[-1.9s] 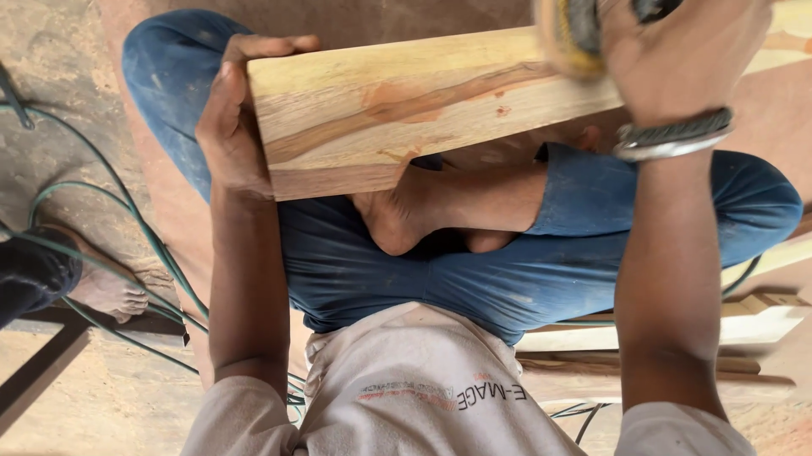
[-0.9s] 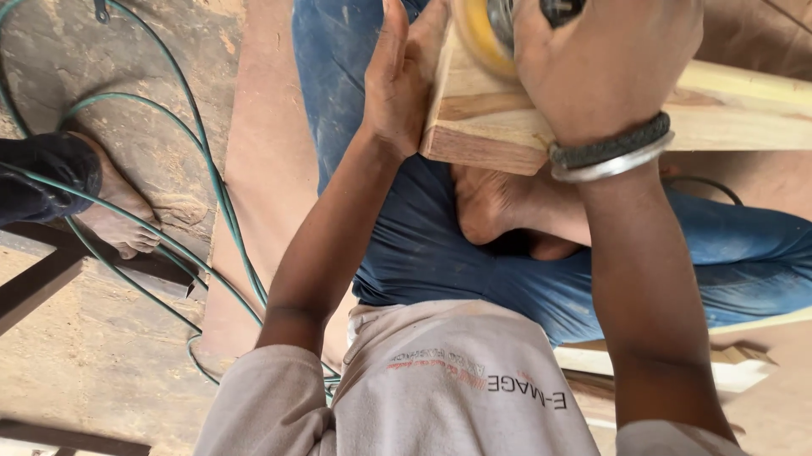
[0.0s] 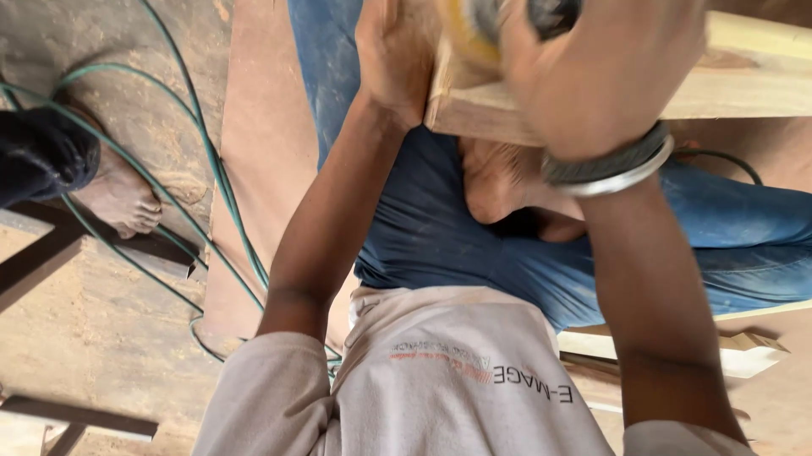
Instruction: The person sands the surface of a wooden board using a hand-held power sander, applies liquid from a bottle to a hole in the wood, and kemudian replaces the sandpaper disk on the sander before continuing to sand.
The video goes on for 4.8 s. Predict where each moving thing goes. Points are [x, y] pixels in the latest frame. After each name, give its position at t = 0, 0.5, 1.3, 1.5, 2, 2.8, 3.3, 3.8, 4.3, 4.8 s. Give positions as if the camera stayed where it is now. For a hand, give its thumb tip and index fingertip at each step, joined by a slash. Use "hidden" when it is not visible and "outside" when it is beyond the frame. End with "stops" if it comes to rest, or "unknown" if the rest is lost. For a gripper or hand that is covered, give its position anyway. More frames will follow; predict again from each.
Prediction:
tapered pale wooden board: [691, 70] [635, 105] [732, 110] stops
red and black power sander: [507, 25] [684, 52] [780, 140] [779, 142] [788, 147] [738, 162] [734, 63] stops
blue sanding disc with brown backing: hidden [582, 32] outside outside outside [729, 146] [759, 110] [704, 106] [687, 95] [678, 90]
left hand: outside [486, 13]/outside outside outside outside [773, 198]/[736, 209] [758, 165]/[721, 187] [719, 159]/[693, 176] [714, 151]/[692, 169] [716, 155]/[687, 168]
right hand: [525, 32]/outside [634, 109]/outside [797, 161]/[787, 102] [797, 157]/[794, 102] outside [743, 200]/[778, 107] [758, 192]/[777, 184] [750, 174]/[772, 150] [735, 163]/[750, 146] [753, 157]/[754, 154]

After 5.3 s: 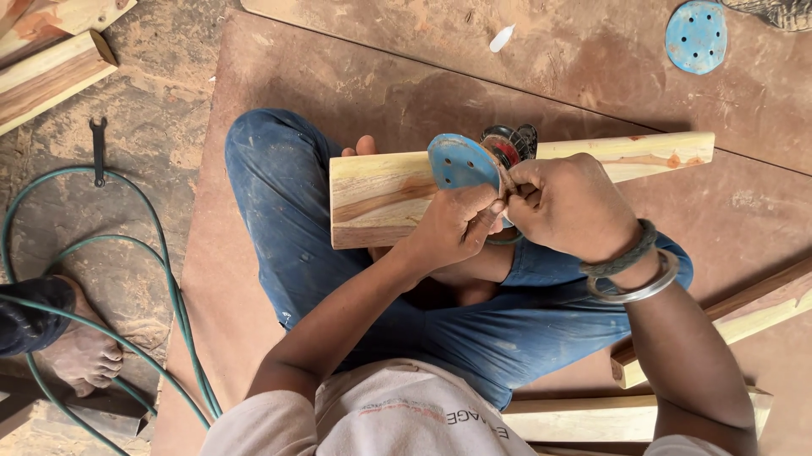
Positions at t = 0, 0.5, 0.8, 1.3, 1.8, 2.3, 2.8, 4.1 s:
blue sanding disc with brown backing: [466, 170] [475, 176] [474, 180] [471, 178] [474, 187] [449, 183] [459, 166] [458, 156]
left hand: [505, 203]/[494, 218] [509, 217]/[496, 225] [507, 223]/[500, 224] [509, 217]/[500, 223] [511, 222]/[500, 231] [502, 218]/[486, 218] [513, 183]/[502, 196] [530, 181]/[491, 184]
right hand: [513, 198]/[506, 186] [519, 203]/[519, 190] [526, 200]/[517, 182] [514, 217]/[509, 193] [525, 210]/[523, 196] [497, 215]/[491, 195] [518, 177]/[514, 172] [516, 168]/[512, 152]

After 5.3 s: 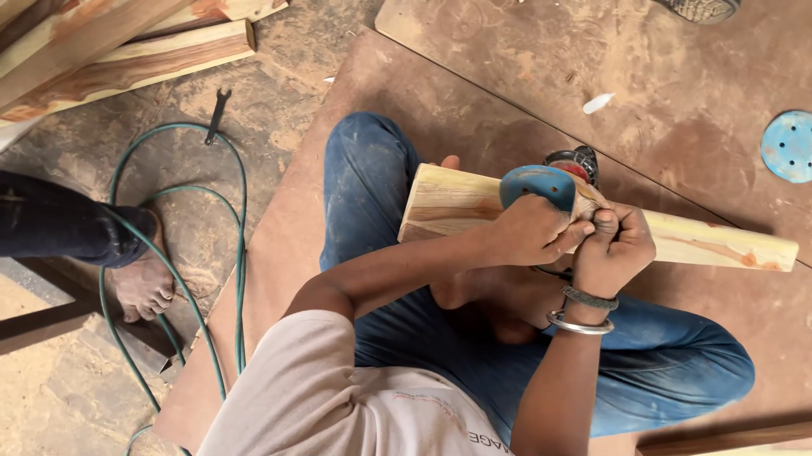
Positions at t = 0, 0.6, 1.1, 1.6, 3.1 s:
blue sanding disc with brown backing: [543, 194] [544, 188] [528, 179] [513, 180] [598, 205]
left hand: [589, 229]/[587, 218] [584, 228]/[561, 229] [568, 201]/[546, 233] [543, 180]/[531, 215] [560, 276]/[527, 271]
right hand: [605, 205]/[598, 210] [614, 183]/[603, 193] [589, 172]/[588, 170] [560, 188]/[568, 165] [732, 68]/[749, 64]

